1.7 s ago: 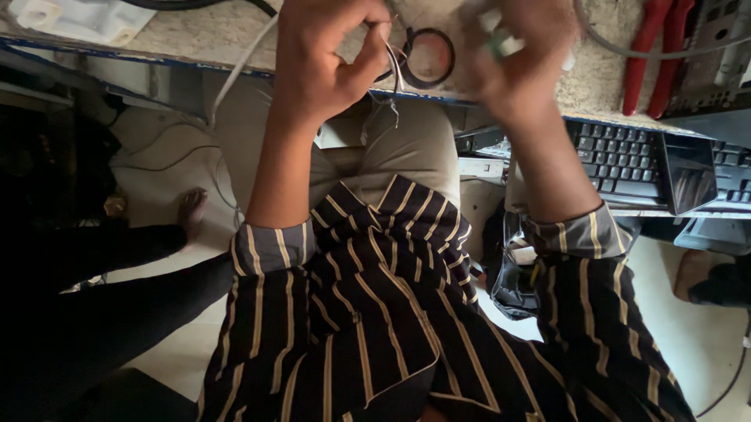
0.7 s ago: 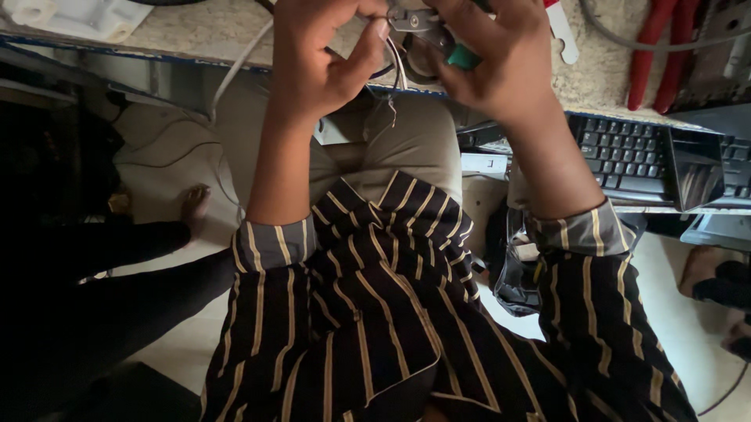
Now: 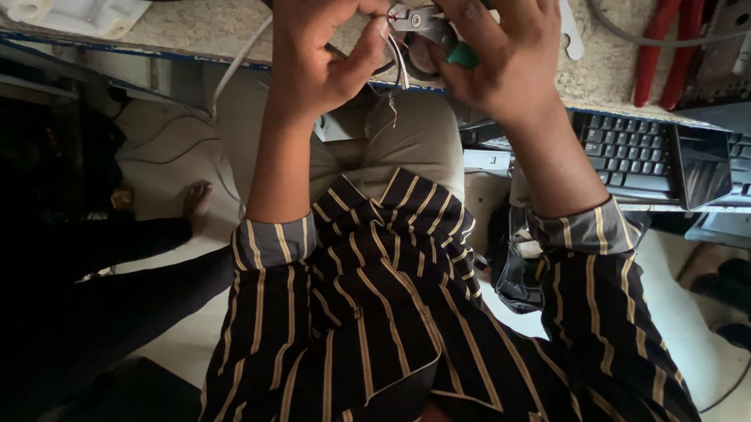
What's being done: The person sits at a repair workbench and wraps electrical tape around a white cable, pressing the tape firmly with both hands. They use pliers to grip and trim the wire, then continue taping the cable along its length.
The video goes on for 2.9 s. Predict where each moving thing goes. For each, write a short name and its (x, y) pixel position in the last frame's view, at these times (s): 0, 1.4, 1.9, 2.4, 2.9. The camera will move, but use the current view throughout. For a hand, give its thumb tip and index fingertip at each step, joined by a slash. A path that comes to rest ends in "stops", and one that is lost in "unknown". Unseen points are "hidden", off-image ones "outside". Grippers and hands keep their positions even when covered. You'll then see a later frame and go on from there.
green-handled wire stripper pliers: (448, 38) (449, 39) (527, 13) outside (582, 29)

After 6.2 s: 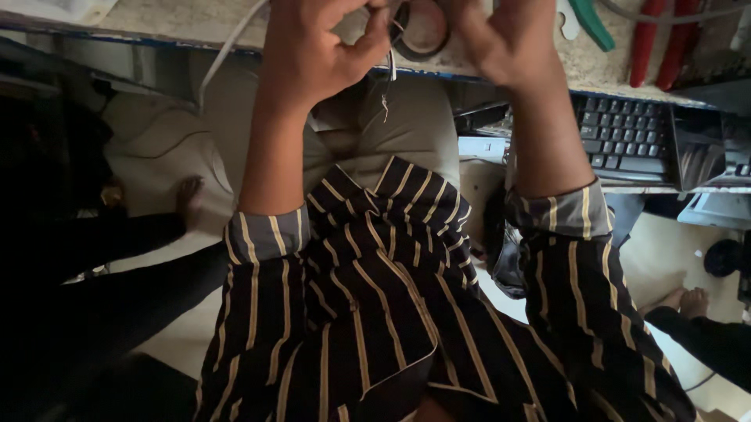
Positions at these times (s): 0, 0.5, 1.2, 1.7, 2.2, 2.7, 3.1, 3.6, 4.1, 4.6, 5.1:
white cable with stripped wires: hidden (392, 44) (391, 28) (392, 36) (388, 6) (392, 4) (393, 6) (382, 2) (387, 7) outside (392, 9)

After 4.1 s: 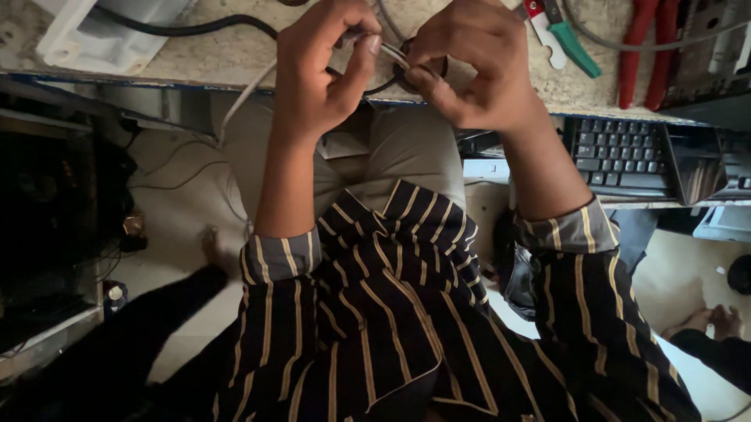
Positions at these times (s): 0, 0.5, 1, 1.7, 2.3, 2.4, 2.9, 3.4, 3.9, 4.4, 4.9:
white cable with stripped wires: (388, 50) (390, 44) (393, 52) (365, 46) (368, 50) (367, 49) (377, 64) (370, 53) (381, 59) (388, 61) (372, 90)
left hand: (371, 37)/(369, 28) (375, 51)/(367, 37) (380, 45)/(384, 35) (350, 7)/(357, 18) (363, 16)/(362, 10) (366, 19)/(363, 14) (374, 31)/(387, 21) (357, 17)/(367, 19) (358, 52)/(350, 65) (377, 60)/(362, 47) (398, 86)/(360, 87)
right hand: (422, 75)/(425, 63) (426, 54)/(422, 44) (421, 59)/(422, 57) (412, 85)/(406, 76) (442, 115)/(422, 88) (439, 64)/(420, 64) (383, 50)/(396, 40) (398, 47)/(403, 40) (409, 48)/(413, 44) (409, 57)/(413, 48) (408, 70)/(411, 63)

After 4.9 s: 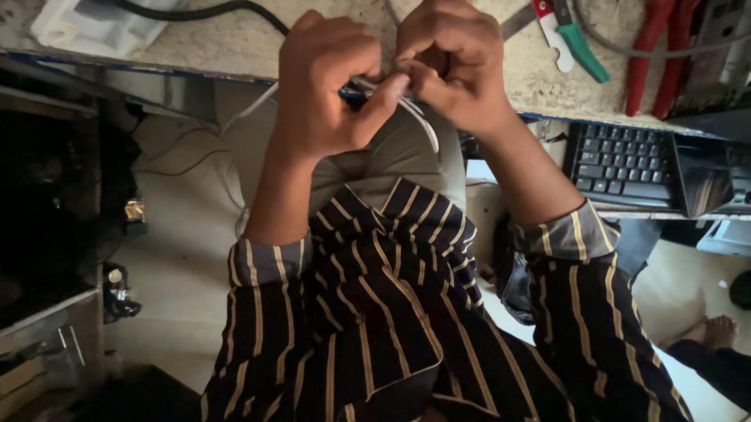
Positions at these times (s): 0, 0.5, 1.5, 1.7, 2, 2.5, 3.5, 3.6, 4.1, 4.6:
white cable with stripped wires: (373, 87) (371, 93) (372, 99) (386, 101) (394, 94) (386, 46) (386, 36) (388, 35) (387, 38) (392, 41)
green-handled wire stripper pliers: (568, 20) (568, 20) (568, 20) (568, 20) (568, 20) (568, 20) outside outside (442, 31) (441, 37)
left hand: (398, 84)/(361, 83) (388, 98)/(369, 84) (362, 92)/(363, 81) (378, 90)/(377, 88) (382, 88)/(378, 80) (374, 34)/(368, 26) (373, 23)/(370, 22) (372, 22)/(368, 23) (375, 26)/(368, 27) (379, 26)/(369, 21)
right hand: (410, 68)/(414, 61) (401, 77)/(408, 68) (396, 66)/(408, 59) (395, 64)/(408, 55) (397, 58)/(408, 46) (548, 54)/outside (521, 8)/outside (499, 22)/outside (449, 55)/outside (437, 51)/outside

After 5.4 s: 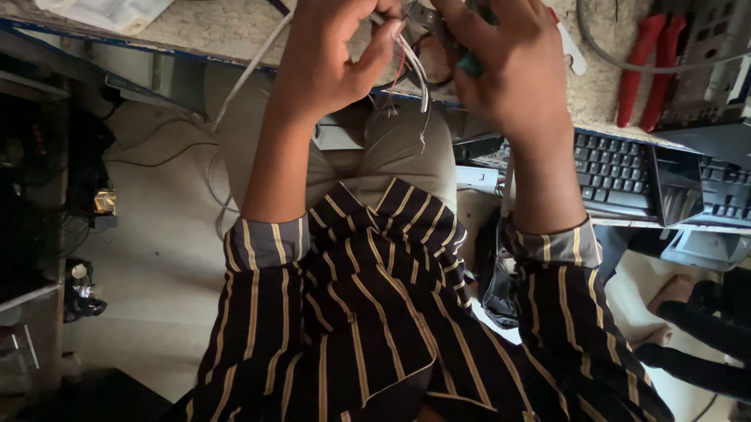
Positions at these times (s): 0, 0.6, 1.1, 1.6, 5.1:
white cable with stripped wires: (400, 40) (401, 40) (400, 43) (397, 47) (399, 55)
green-handled wire stripper pliers: (455, 38) (457, 39) (456, 42) (531, 33) hidden
right hand: (460, 53)/(442, 1) (471, 56)/(448, 10) (471, 70)/(450, 20) (507, 35)/(510, 12) unknown

